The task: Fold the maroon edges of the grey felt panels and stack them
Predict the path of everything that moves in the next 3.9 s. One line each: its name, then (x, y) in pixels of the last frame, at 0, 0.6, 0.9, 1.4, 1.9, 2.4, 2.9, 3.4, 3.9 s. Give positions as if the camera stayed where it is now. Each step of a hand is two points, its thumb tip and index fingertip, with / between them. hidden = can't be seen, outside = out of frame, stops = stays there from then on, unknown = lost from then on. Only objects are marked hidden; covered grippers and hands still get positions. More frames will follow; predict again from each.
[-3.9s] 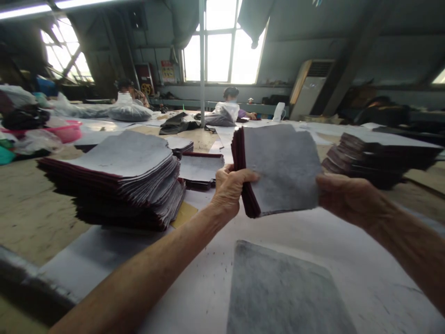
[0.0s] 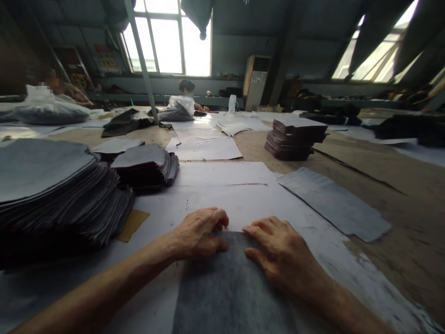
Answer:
grey felt panel with maroon edge: (233, 289) (237, 291) (234, 293) (233, 296) (237, 295) (233, 290) (235, 293) (241, 297) (243, 297)
left hand: (224, 244)/(228, 229) (217, 237)/(228, 249) (217, 242)/(229, 249) (216, 242)/(228, 248) (219, 244)/(239, 236) (214, 229)/(233, 225) (255, 241)/(266, 245) (245, 253)/(268, 243) (249, 255)/(265, 245)
right hand: (251, 246)/(243, 233) (251, 244)/(240, 239) (256, 249)/(240, 243) (257, 248)/(235, 236) (257, 251)/(237, 241) (285, 261)/(266, 251) (281, 260)/(263, 251) (285, 260)/(264, 250) (281, 254)/(271, 240)

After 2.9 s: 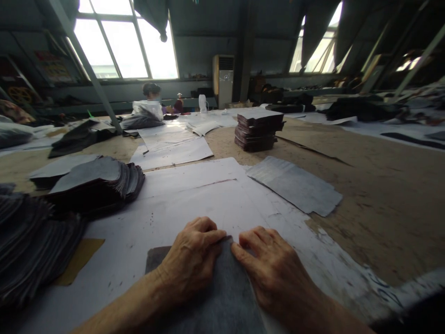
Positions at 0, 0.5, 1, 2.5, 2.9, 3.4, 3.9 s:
grey felt panel with maroon edge: (219, 297) (225, 296) (226, 296) (205, 291) (191, 302) (179, 299) (177, 300)
left hand: (220, 242)/(233, 243) (212, 257)/(234, 240) (216, 258)/(232, 243) (155, 256)/(175, 247) (161, 262)/(173, 255) (153, 263)/(166, 261) (138, 261)/(155, 261)
right hand: (246, 256)/(230, 251) (249, 255)/(230, 249) (246, 249)/(236, 238) (230, 235)/(222, 230) (199, 256)/(182, 252) (174, 258)/(170, 262) (176, 255)/(162, 252)

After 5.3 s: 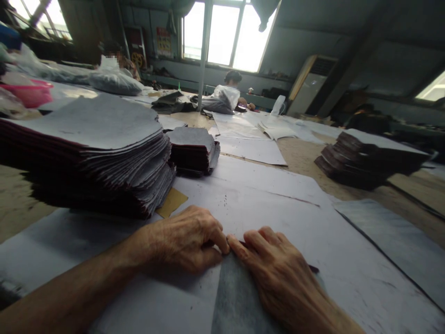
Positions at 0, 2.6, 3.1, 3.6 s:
grey felt panel with maroon edge: (245, 302) hidden (263, 222) (268, 225)

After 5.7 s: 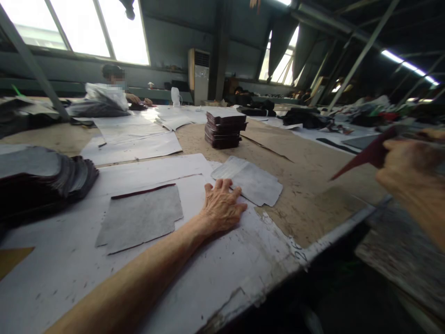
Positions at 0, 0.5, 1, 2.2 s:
grey felt panel with maroon edge: (382, 148) (222, 254) (144, 282) (133, 315)
left hand: (246, 205)/(243, 195) (195, 212)/(193, 229) (125, 261)/(137, 255) (120, 271)/(143, 263)

